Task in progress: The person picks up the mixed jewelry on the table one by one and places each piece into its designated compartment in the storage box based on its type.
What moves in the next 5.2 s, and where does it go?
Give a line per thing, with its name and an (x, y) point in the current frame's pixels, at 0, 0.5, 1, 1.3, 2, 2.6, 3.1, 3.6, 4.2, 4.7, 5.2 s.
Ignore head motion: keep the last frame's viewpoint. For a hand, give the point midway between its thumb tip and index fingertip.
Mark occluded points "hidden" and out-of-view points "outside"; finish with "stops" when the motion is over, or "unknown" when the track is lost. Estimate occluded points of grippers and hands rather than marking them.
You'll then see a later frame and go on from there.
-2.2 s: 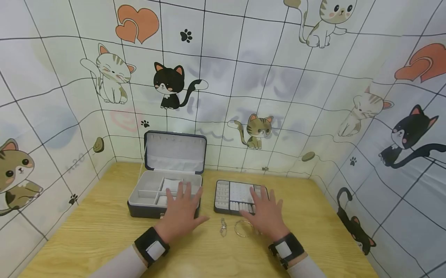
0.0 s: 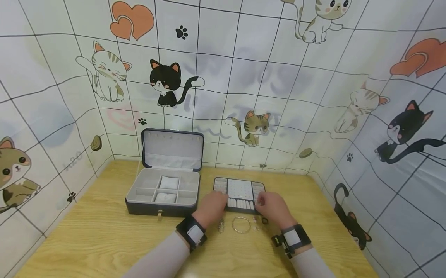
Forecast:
right hand: (261, 206) (262, 211) (263, 217) (265, 219) (266, 219) (265, 217) (265, 219) (265, 220) (264, 220) stops

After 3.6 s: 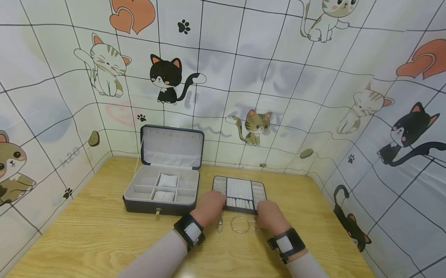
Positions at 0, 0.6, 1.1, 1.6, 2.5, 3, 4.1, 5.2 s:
black ring: hidden hidden hidden hidden (256, 202) (251, 201) (247, 203) (246, 204)
right hand: (265, 221) (264, 220) (264, 220) (261, 219) (259, 201) (254, 200) (250, 203) (250, 203)

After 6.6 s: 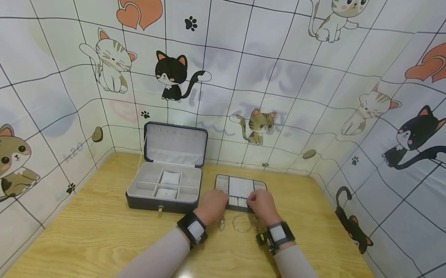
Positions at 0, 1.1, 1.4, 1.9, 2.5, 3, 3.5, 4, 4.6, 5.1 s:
right hand: (250, 203) (251, 203) (251, 203) (251, 203) (251, 204) (251, 204) (252, 201) (253, 201) (261, 205) (261, 209)

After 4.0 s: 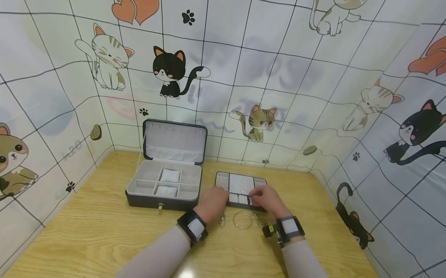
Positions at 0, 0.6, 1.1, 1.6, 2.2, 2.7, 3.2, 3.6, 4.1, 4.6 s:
right hand: (254, 198) (261, 202) (262, 206) (263, 212) (265, 226) (267, 233) (267, 231) (269, 230) (272, 229) (273, 227)

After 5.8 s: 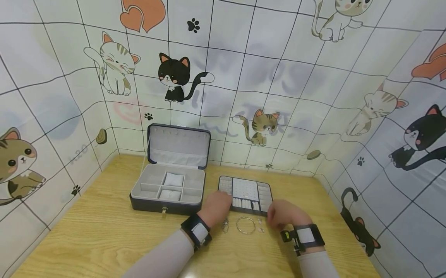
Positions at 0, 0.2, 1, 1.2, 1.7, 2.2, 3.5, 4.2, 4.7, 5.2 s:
small silver ring: hidden hidden (261, 212) (261, 209) (259, 204) (257, 202) stops
right hand: (276, 225) (274, 224) (264, 215) (265, 213) (262, 206) stops

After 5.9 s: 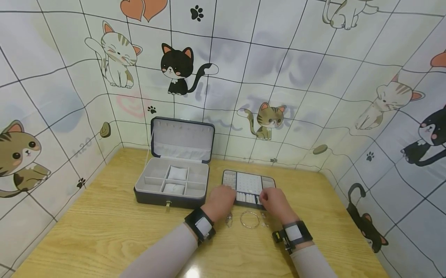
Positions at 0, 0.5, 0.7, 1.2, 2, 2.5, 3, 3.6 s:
right hand: (264, 201) (264, 201) (264, 201) (264, 201) (264, 201) (264, 201) (265, 204) (270, 211)

